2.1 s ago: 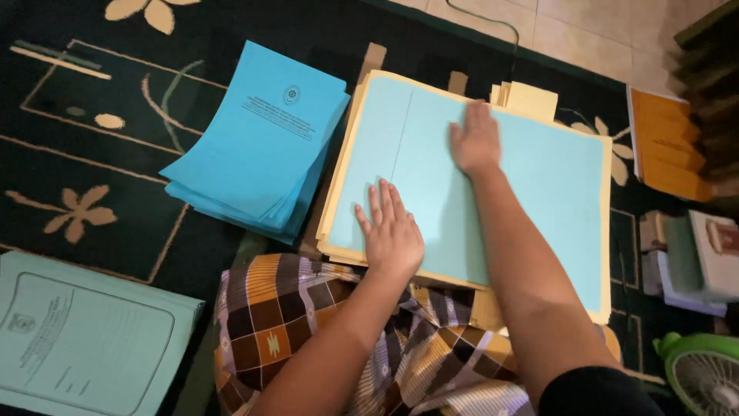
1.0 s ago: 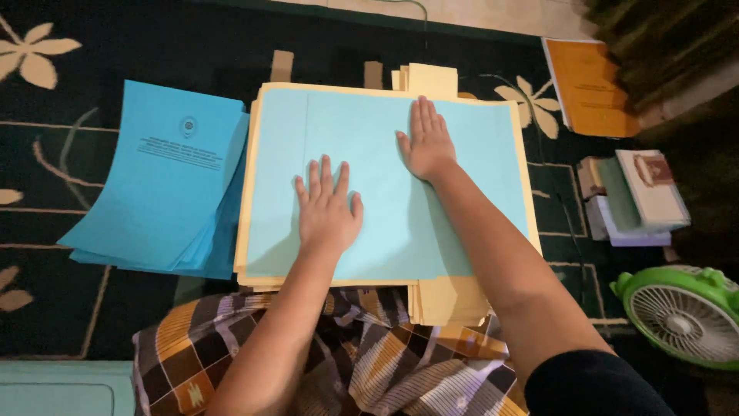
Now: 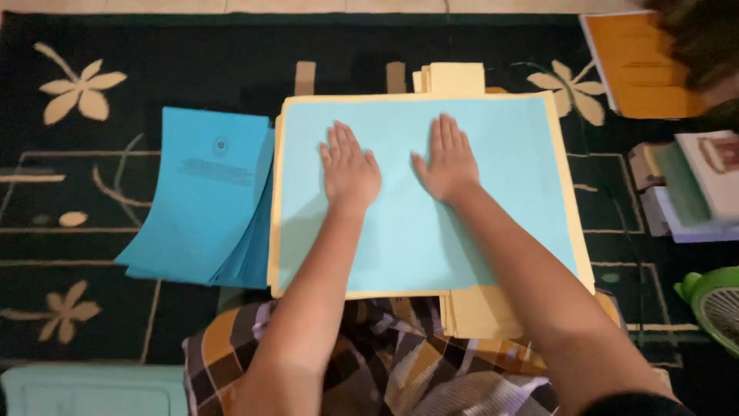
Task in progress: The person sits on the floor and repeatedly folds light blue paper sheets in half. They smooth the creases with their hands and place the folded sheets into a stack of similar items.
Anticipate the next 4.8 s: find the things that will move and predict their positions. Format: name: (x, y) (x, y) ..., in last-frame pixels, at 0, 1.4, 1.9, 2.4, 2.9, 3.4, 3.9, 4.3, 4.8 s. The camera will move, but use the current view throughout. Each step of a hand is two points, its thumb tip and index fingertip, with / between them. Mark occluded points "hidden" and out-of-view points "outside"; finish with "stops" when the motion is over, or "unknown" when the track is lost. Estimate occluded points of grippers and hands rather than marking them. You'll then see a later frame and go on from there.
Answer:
light blue printed paper folder: (395, 192) (395, 207) (428, 208) (402, 221) (226, 208) outside outside outside outside
left hand: (368, 154)/(348, 133) (434, 312)/(405, 251) (397, 276)/(405, 258) (319, 280)/(314, 267) outside/(136, 415) outside outside outside outside
right hand: (412, 162)/(435, 131) (447, 270)/(454, 250) (458, 261)/(440, 263) (418, 309)/(455, 285) (311, 283)/(306, 264) (97, 396)/(85, 385) (148, 362)/(146, 359) (137, 387)/(134, 363) (127, 404)/(124, 378)

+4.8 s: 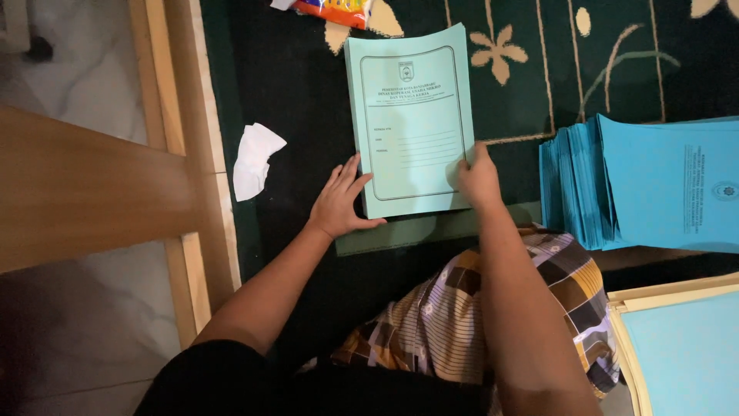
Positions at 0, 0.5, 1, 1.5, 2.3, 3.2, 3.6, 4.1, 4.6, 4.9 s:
light blue printed paper folder: (411, 124) (411, 124) (415, 125) (449, 145) stops
light blue printed paper folder: (691, 361) (691, 361) (691, 361) (691, 361) (649, 349) (652, 348) (650, 358) (632, 344) (626, 345) (617, 343)
left hand: (386, 223)/(373, 175) (385, 222)/(373, 174) (383, 224)/(372, 179) (528, 260)/(544, 247) outside outside outside outside outside outside
right hand: (461, 165)/(472, 148) (453, 176)/(480, 151) (471, 167)/(493, 142) outside outside outside outside outside outside outside

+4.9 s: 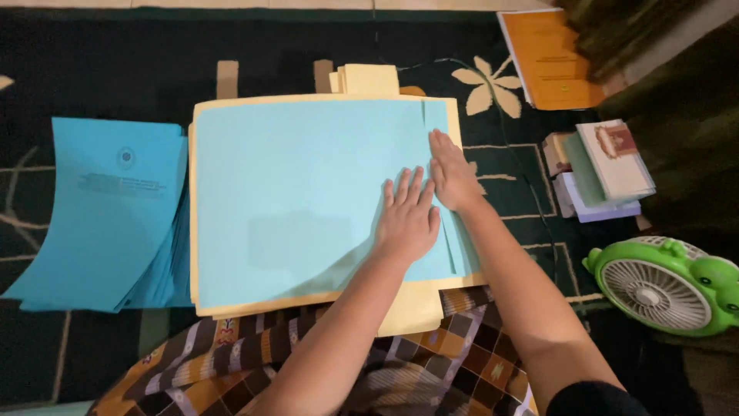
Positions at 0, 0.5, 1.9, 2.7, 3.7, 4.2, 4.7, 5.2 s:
light blue printed paper folder: (327, 199) (325, 204) (329, 193) (342, 178) (341, 190) (348, 194) (348, 190) (343, 187)
left hand: (435, 211)/(432, 181) (426, 204)/(414, 175) (424, 208)/(418, 177) (361, 287)/(370, 269) (287, 256)/(258, 219) (307, 237)/(284, 205) (304, 239)/(283, 206) (300, 318)/(279, 281)
right hand: (435, 163)/(431, 138) (441, 180)/(435, 156) (439, 247)/(445, 214) (470, 241)/(475, 223) (362, 289)/(369, 254) (354, 178)/(367, 149) (356, 174)/(365, 146) (331, 248)/(337, 210)

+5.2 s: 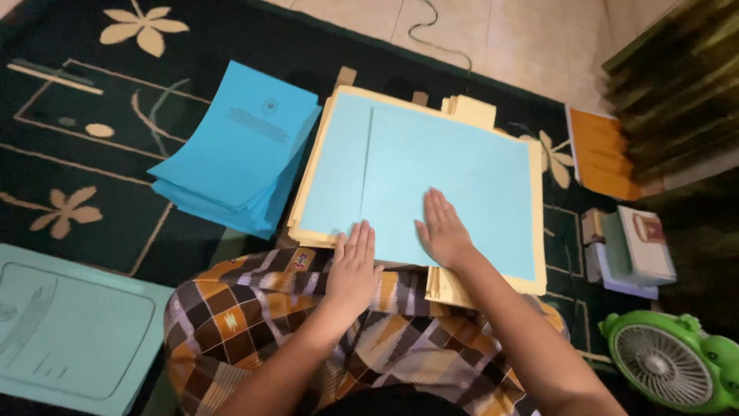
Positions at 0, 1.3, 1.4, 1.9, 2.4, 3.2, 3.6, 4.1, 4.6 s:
left hand: (383, 263)/(374, 229) (408, 273)/(374, 230) (416, 251)/(379, 215) (396, 186)/(376, 161) (388, 185)/(374, 161) (388, 248)/(376, 215) (385, 266)/(370, 230) (391, 268)/(373, 230) (379, 252)/(383, 233)
right hand: (416, 221)/(426, 196) (443, 155)/(457, 140) (445, 170)/(457, 156) (448, 171)/(460, 154) (401, 135)/(411, 116) (440, 219)/(454, 199) (356, 170)/(359, 145) (443, 158)/(462, 142) (475, 247)/(484, 227)

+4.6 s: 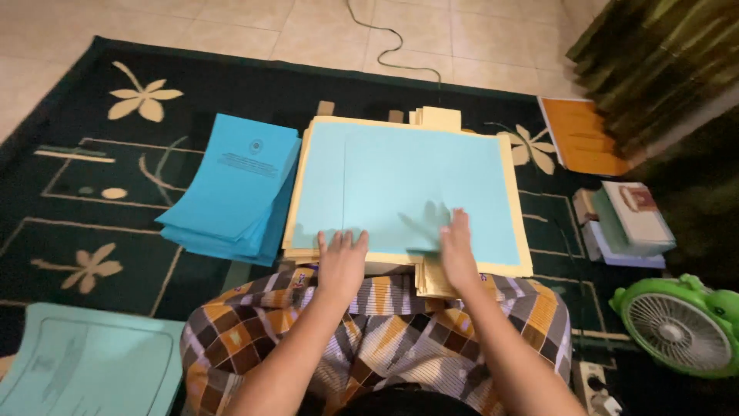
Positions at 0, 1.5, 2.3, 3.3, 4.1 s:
light blue printed paper folder: (391, 191) (67, 303) (48, 384) (38, 389) (76, 361)
left hand: (363, 253)/(365, 235) outside/(106, 411) outside (167, 414)/outside unknown
right hand: (446, 231)/(455, 214) (187, 270)/(183, 261) (159, 313)/(162, 301) (146, 334)/(147, 306) (383, 271)/(371, 256)

